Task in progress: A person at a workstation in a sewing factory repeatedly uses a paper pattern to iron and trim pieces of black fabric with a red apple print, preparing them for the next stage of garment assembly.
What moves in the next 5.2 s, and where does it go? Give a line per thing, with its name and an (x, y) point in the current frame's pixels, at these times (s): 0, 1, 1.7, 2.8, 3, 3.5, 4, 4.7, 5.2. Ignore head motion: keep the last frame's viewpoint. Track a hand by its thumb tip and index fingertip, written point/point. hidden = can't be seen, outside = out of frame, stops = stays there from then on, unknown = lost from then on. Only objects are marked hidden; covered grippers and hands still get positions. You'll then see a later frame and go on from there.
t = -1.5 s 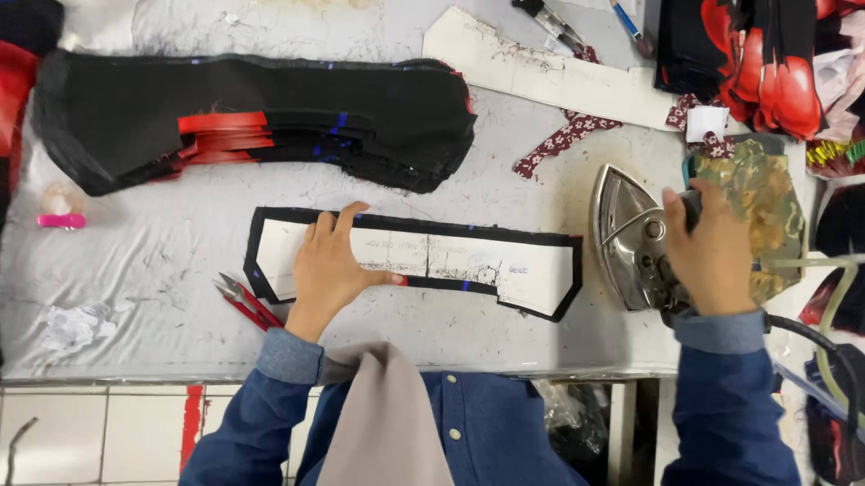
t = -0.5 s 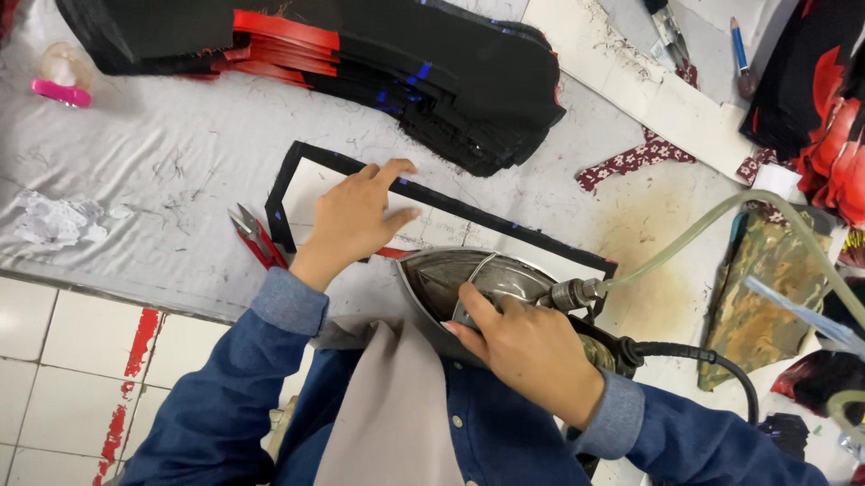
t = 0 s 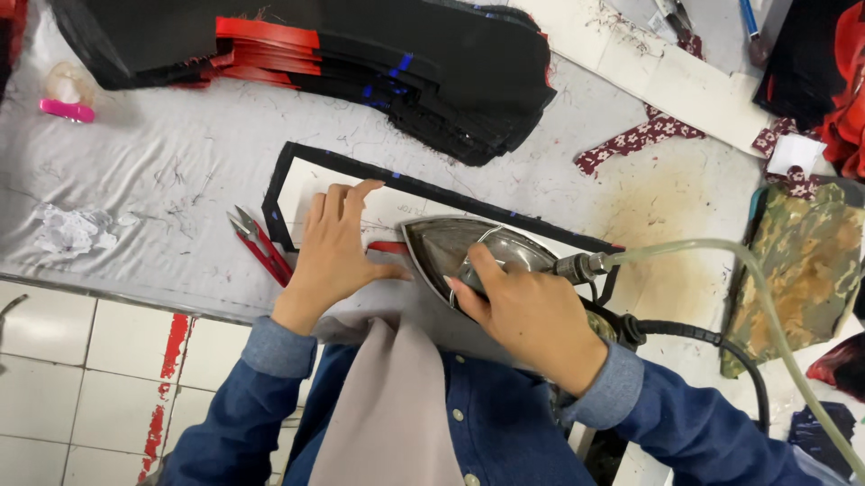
metal steam iron: (487, 273) (688, 287) (710, 294) (710, 294) (710, 294) (710, 294) (710, 294) hidden hidden
white paper collar pattern: (412, 219) (432, 235) (434, 234) (441, 258) stops
black apple-print fabric piece: (443, 197) (447, 257) (444, 258) (472, 199) (470, 195) outside (261, 8) stops
left hand: (412, 285)/(381, 192) (438, 262)/(413, 176) (303, 254)/(315, 210) (325, 221)/(326, 215) (309, 194)/(315, 190) outside (6, 126)/outside (112, 154)/(26, 89) outside
right hand: (460, 299)/(481, 268) (728, 256)/(739, 261) (497, 261)/(522, 235) (539, 320)/(523, 293) (538, 258)/(554, 250) (629, 26)/(613, 26) (467, 162)/(474, 121) (465, 181)/(489, 163) (467, 186)/(483, 165)

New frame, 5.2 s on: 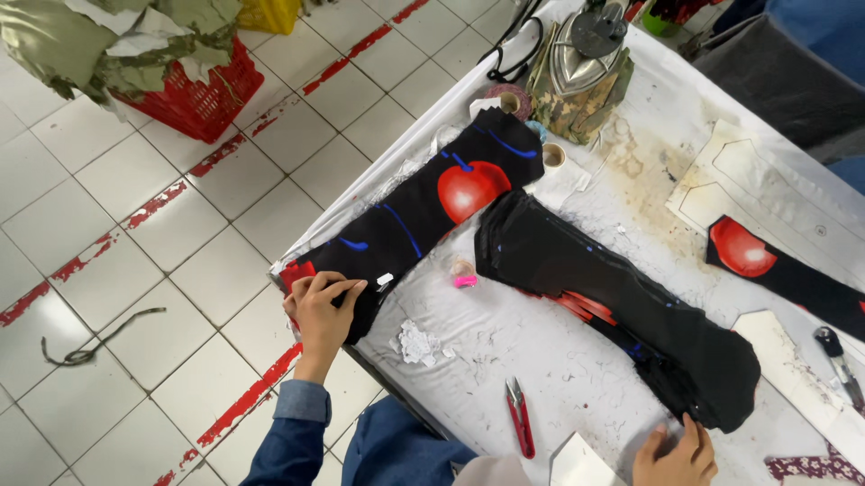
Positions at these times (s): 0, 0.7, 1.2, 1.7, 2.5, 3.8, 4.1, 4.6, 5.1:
black apple-print fabric piece: (412, 220) (496, 293) (484, 388) (463, 385) (467, 390) (469, 391) (464, 384) (462, 409) (503, 407)
small white sticker label: (385, 279) (554, 383) hidden hidden hidden hidden hidden (546, 373) hidden
left hand: (364, 292)/(361, 293) (559, 444)/(540, 431) outside outside (570, 473)/(563, 482) outside (569, 466)/(542, 474) (443, 478)/(420, 477) unknown
right hand: (668, 433)/(690, 426) (555, 406)/(549, 395) unknown

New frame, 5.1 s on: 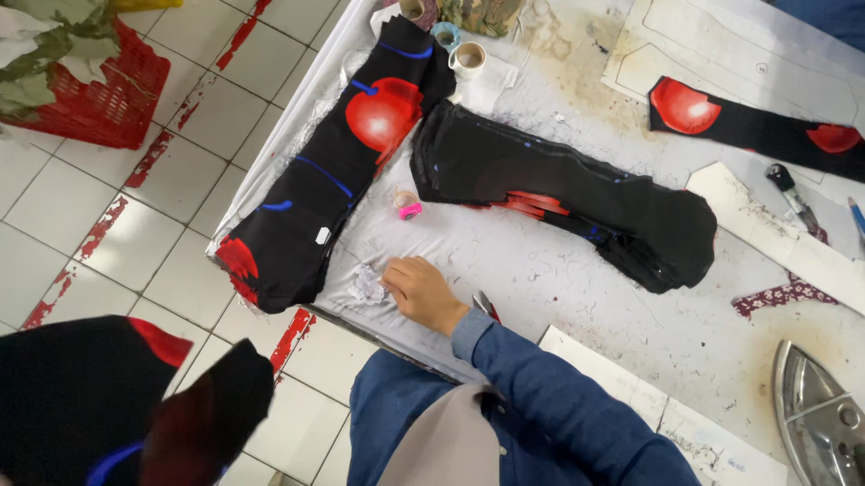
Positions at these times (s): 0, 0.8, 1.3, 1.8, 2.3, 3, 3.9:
metal steam iron: (820, 416) (820, 416) (820, 416) (835, 433) (850, 438) stops
white paper collar pattern: (662, 412) (640, 421) (583, 414) stops
black apple-print fabric piece: (436, 325) (485, 310) (484, 294) (413, 260) (558, 323) (676, 323) (608, 347)
right hand: (383, 287)/(389, 292) (641, 412)/(664, 414) (672, 398)/(683, 385) outside (725, 448)/(713, 426) outside (762, 403)/(756, 422)

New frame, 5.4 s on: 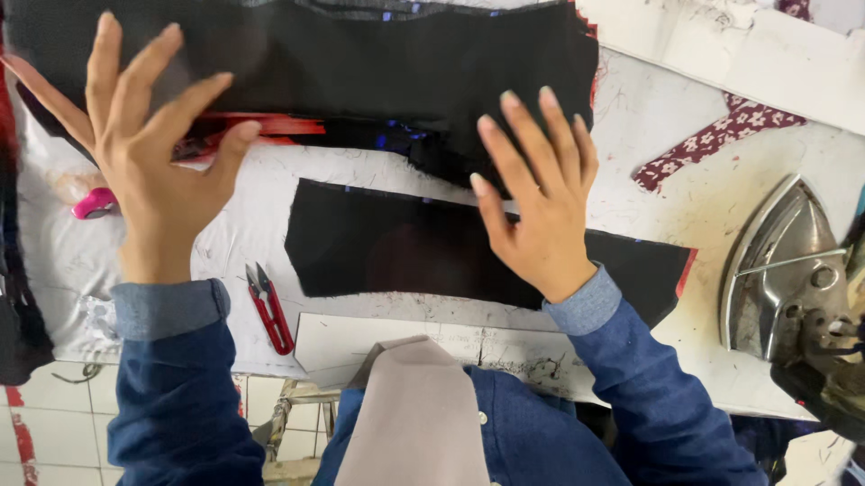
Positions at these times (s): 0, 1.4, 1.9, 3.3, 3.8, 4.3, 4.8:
white paper collar pattern: (466, 351) (466, 351) (466, 351) (492, 295) (484, 260) (485, 262) (494, 258)
left hand: (247, 114)/(228, 85) (376, 247)/(349, 206) (386, 245)/(337, 200) (338, 284)/(310, 277) (359, 254)/(312, 228) (366, 312)/(362, 285) (386, 289)/(377, 264)
right hand: (476, 183)/(484, 130) (620, 298)/(652, 266) (626, 295)/(657, 262) (663, 344)/(687, 327) (639, 298)/(680, 288) (614, 328)/(627, 303) (612, 332)/(624, 303)

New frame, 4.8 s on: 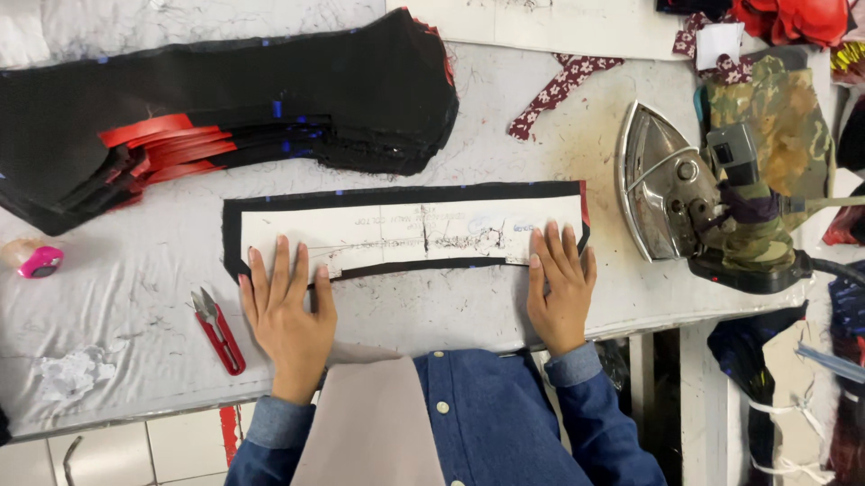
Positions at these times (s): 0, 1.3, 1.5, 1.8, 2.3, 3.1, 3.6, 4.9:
white paper collar pattern: (416, 232) (411, 232) (408, 231) (409, 232) (403, 232) (406, 235) (401, 244) (413, 233)
red thread snips: (218, 332) (218, 332) (218, 332) (218, 332) (218, 332) (218, 332) (277, 327) (589, 229)
left hand: (321, 276)/(306, 253) (315, 275)/(304, 252) (310, 276)/(303, 254) (309, 275)/(301, 253) (306, 274)/(298, 253) (257, 310)/(247, 288) (263, 335)/(274, 325) (274, 226)/(222, 211)
right hand: (535, 266)/(535, 238) (529, 277)/(529, 248) (486, 294)/(463, 272) (474, 285)/(449, 269) (439, 194)/(473, 185) (495, 199)/(495, 191) (459, 305)/(444, 294) (586, 237)/(628, 212)

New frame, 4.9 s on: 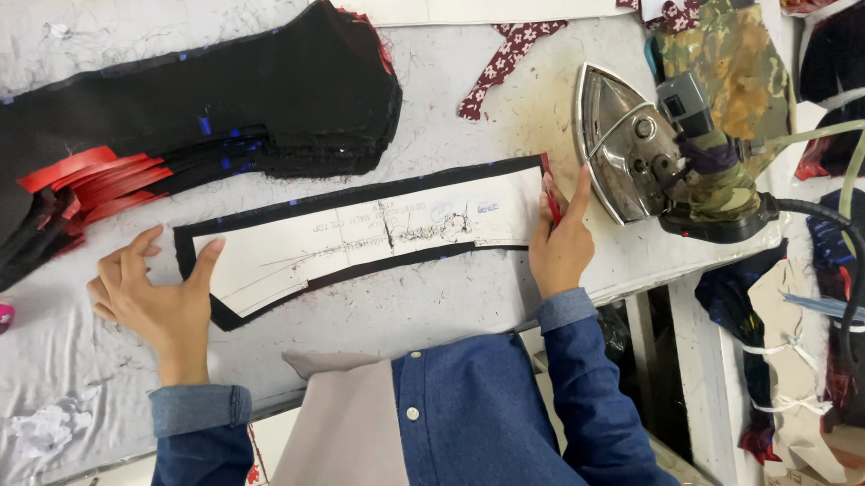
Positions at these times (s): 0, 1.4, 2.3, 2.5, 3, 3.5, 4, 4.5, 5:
red thread snips: (551, 200) (478, 263) (497, 285) (502, 283) (327, 324) (299, 309) (300, 312) (315, 331) (161, 329)
left hand: (222, 246)/(164, 238) (463, 262)/(467, 224) (457, 261)/(464, 236) (463, 309)/(476, 291) (305, 312)/(289, 279) (281, 310)/(287, 280) (279, 312)/(285, 281) (243, 317)/(253, 290) (344, 274)/(359, 259)
right hand: (549, 209)/(587, 177) (483, 257)/(462, 292) (501, 277)/(479, 309) (515, 271)/(483, 288) (340, 311)/(327, 356) (318, 298)/(308, 342) (319, 301)/(310, 341) (312, 326)/(315, 345) (472, 271)/(461, 258)

